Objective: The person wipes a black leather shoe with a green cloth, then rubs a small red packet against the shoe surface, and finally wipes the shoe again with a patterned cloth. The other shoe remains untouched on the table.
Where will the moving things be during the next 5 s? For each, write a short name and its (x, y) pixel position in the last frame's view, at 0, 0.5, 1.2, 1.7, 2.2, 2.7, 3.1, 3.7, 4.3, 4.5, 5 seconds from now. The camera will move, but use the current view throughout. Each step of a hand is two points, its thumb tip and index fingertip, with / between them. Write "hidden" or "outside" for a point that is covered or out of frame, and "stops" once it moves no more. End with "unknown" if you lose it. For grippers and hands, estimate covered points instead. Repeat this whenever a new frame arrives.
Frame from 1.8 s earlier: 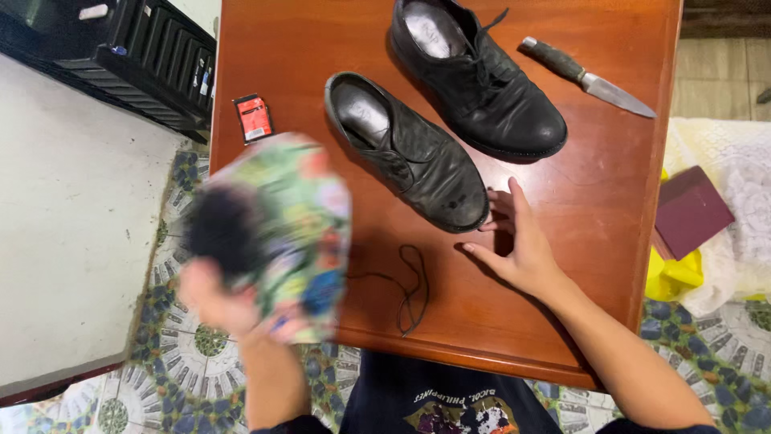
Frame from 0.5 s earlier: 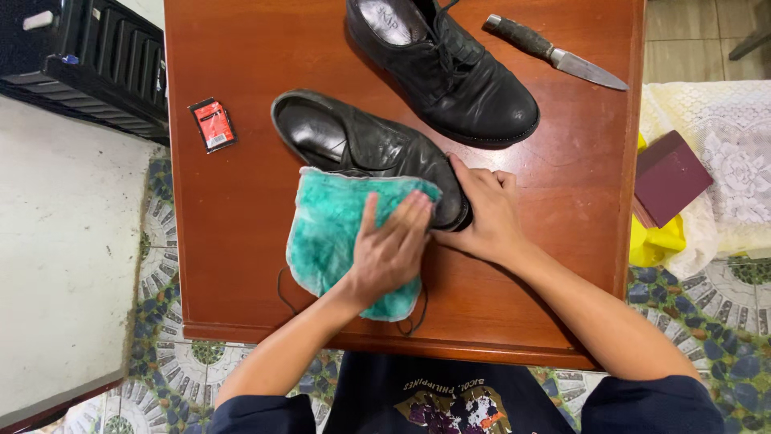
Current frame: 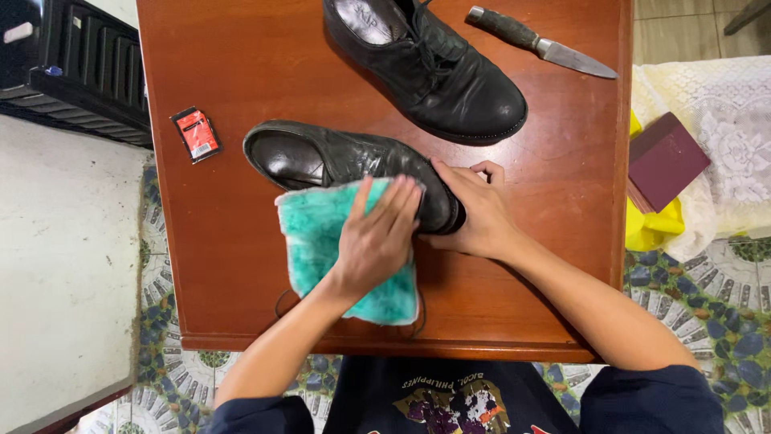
black leather shoe without laces: (354, 166) (367, 187) (430, 244) (414, 248) (431, 234) (443, 241) (441, 248) (438, 249) (435, 247) (431, 244) (438, 249)
green cloth with floral back: (349, 248) (371, 273) (191, 267) (332, 247) (336, 263) (345, 228) (352, 199) (352, 204) (343, 211) (334, 211) (340, 223)
left hand: (416, 222)/(421, 192) (388, 239)/(401, 204) (120, 207)/(155, 191) (355, 209)/(364, 191) (396, 239)/(392, 206) (410, 235)/(416, 201) (418, 220)/(431, 187) (416, 226)/(424, 197) (402, 202)/(394, 193) (385, 185)/(387, 169) (414, 223)/(422, 195)
right hand: (432, 244)/(436, 161) (450, 246)/(446, 161) (453, 143)/(430, 147) (423, 337)/(424, 261) (443, 320)/(447, 261) (444, 324)/(452, 265) (442, 327)/(450, 260) (441, 328)/(448, 262) (441, 327)/(446, 266) (441, 327)/(445, 268) (453, 305)/(472, 282)

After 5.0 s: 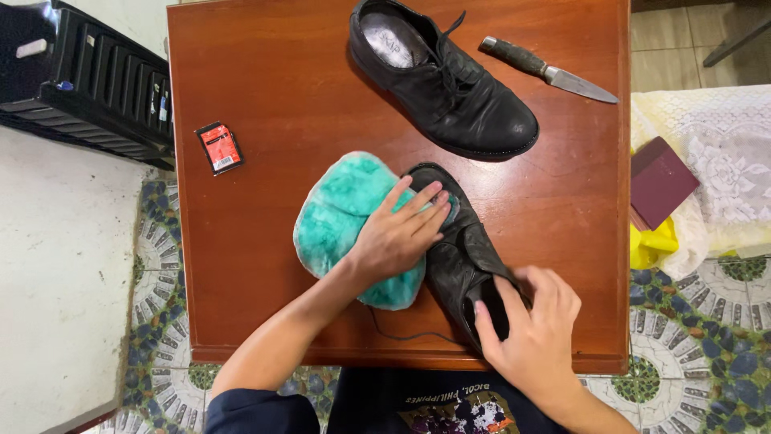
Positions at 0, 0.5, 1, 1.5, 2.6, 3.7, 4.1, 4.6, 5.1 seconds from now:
black leather shoe without laces: (464, 253) (460, 250) (455, 250) (452, 242) (454, 256) (447, 260) (448, 262) (456, 261) (441, 261)
green cloth with floral back: (366, 229) (366, 218) (360, 211) (357, 240) (378, 183) (325, 193) (336, 250) (344, 220) (319, 243)
left hand: (438, 229)/(446, 202) (412, 199)/(416, 173) (434, 199)/(443, 171) (408, 232)/(426, 213) (441, 231)/(455, 207) (396, 211)/(395, 180) (402, 272)/(405, 244) (411, 222)/(405, 192) (350, 217)/(358, 191)
right hand: (479, 307)/(498, 284) (470, 309)/(482, 274) (459, 317)/(479, 273) (456, 312)/(476, 252) (458, 318)/(477, 270) (471, 308)/(484, 267) (470, 315)/(483, 273) (474, 312)/(488, 271) (465, 316)/(481, 277)

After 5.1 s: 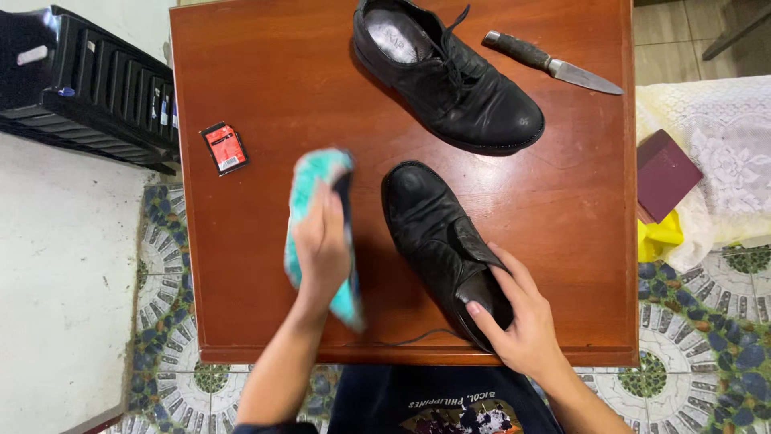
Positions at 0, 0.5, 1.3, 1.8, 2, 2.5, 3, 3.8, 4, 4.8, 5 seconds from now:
green cloth with floral back: (323, 235) (357, 185) (327, 185) (327, 182) (329, 183) (328, 185) (322, 181) (360, 162) (353, 158) (325, 279) (320, 302)
left hand: (353, 209)/(361, 183) (413, 207)/(420, 176) (407, 225)/(408, 188) (413, 223)/(404, 184) (413, 224)/(404, 186) (415, 224)/(411, 186) (379, 186)/(384, 159) (412, 210)/(434, 185) (400, 204)/(417, 179) (371, 300)/(377, 284) (328, 294)/(327, 265)

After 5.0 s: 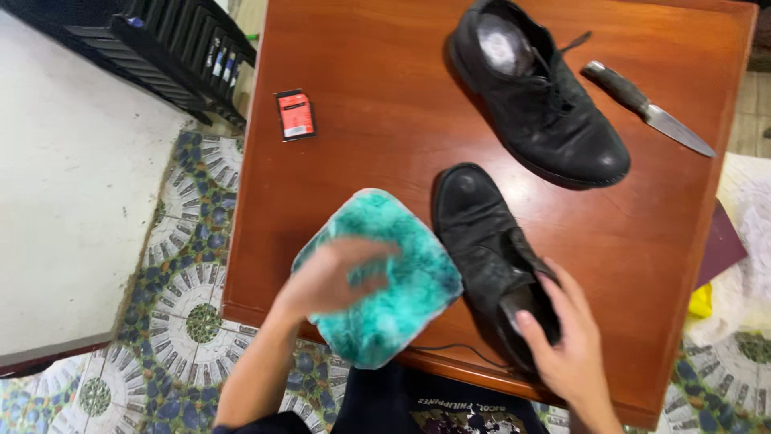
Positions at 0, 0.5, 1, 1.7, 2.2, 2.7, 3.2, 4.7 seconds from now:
black leather shoe without laces: (494, 263) (513, 275) (505, 269) (487, 248) (488, 249) (488, 249) (492, 249) (527, 246)
small red packet: (295, 115) (316, 120) (314, 123) (419, 182) (422, 186) (416, 189) (420, 193) (464, 200)
left hand: (376, 271)/(383, 243) (332, 137)/(297, 121) (326, 130)/(321, 122) (423, 182)/(415, 187) (431, 187)/(416, 187) (422, 195)/(411, 187) (406, 194)/(414, 178) (450, 193)/(443, 190)
right hand: (523, 314)/(541, 276) (545, 322)/(558, 284) (535, 318)/(549, 279) (528, 290)/(533, 255) (528, 294)/(533, 261) (529, 294)/(537, 258) (531, 292)/(538, 259) (568, 254)/(570, 228)

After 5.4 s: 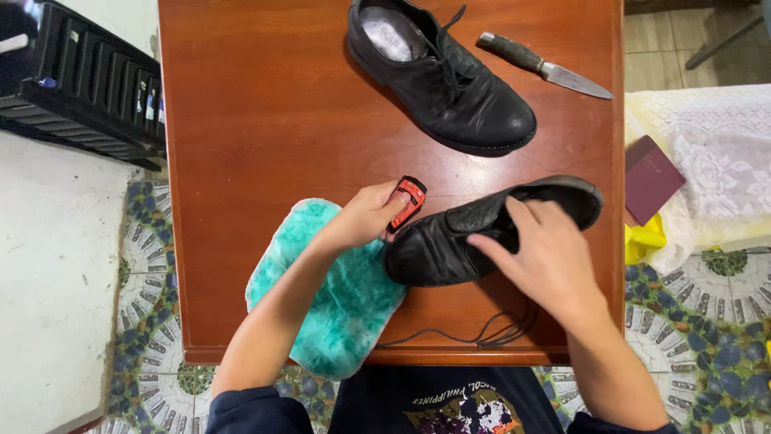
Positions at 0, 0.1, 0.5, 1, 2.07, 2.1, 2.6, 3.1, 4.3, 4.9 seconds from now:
black leather shoe without laces: (492, 231) (490, 231) (490, 235) (486, 227) (511, 212) (513, 210) (522, 218) (527, 223) (537, 225) (536, 227)
small red packet: (405, 203) (404, 199) (408, 203) (390, 188) (417, 210) (418, 211) (441, 239) (463, 248) (487, 251) (456, 240)
left hand: (407, 196)/(411, 206) (407, 194)/(411, 202) (403, 198)/(417, 205) (383, 185)/(401, 182) (418, 215)/(428, 210) (418, 218)/(429, 214) (433, 236)/(422, 250) (455, 240)/(454, 245) (487, 252)/(471, 253) (460, 235)/(456, 235)
right hand: (474, 237)/(511, 203) (467, 236)/(509, 200) (461, 225)/(496, 228) (490, 199)/(490, 210) (489, 192)/(510, 199) (494, 191)/(512, 198) (513, 207)/(518, 200) (517, 211)/(524, 208) (520, 214)/(530, 215) (527, 219)/(533, 216)

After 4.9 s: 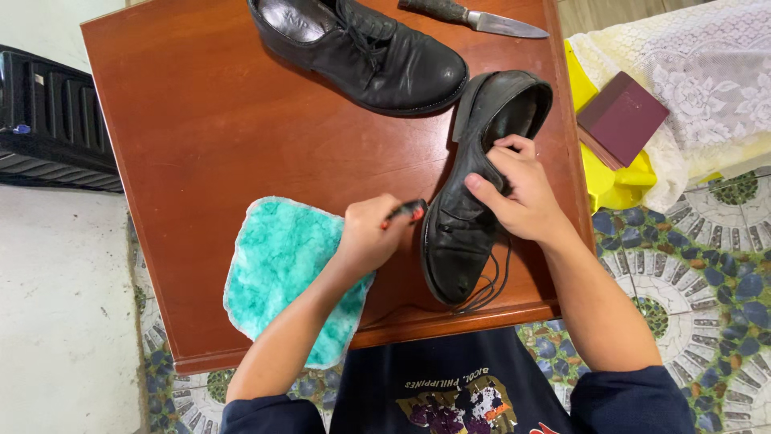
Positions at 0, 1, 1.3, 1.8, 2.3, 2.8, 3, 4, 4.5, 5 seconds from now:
black leather shoe without laces: (479, 188) (477, 201) (477, 201) (480, 199) (482, 199) (481, 201) (480, 201) (503, 201) (535, 205) (543, 231)
small red packet: (407, 215) (457, 197) (461, 197) (463, 192) (464, 195) (463, 195) (457, 183) (435, 185) (419, 198) (410, 204)
left hand: (410, 209)/(406, 210) (456, 193)/(454, 185) (459, 195)/(451, 187) (469, 197)/(462, 190) (464, 197)/(461, 188) (464, 204)/(460, 192) (461, 188)/(458, 178) (428, 168)/(440, 176) (412, 184)/(409, 194) (400, 185)/(415, 192)
right hand: (468, 181)/(476, 178) (492, 193)/(476, 190) (492, 192)/(475, 190) (498, 194)/(480, 193) (501, 196)/(485, 196) (502, 197)/(485, 200) (503, 198)/(492, 203) (535, 162)/(512, 167) (549, 162)/(539, 172) (500, 204)/(527, 194)

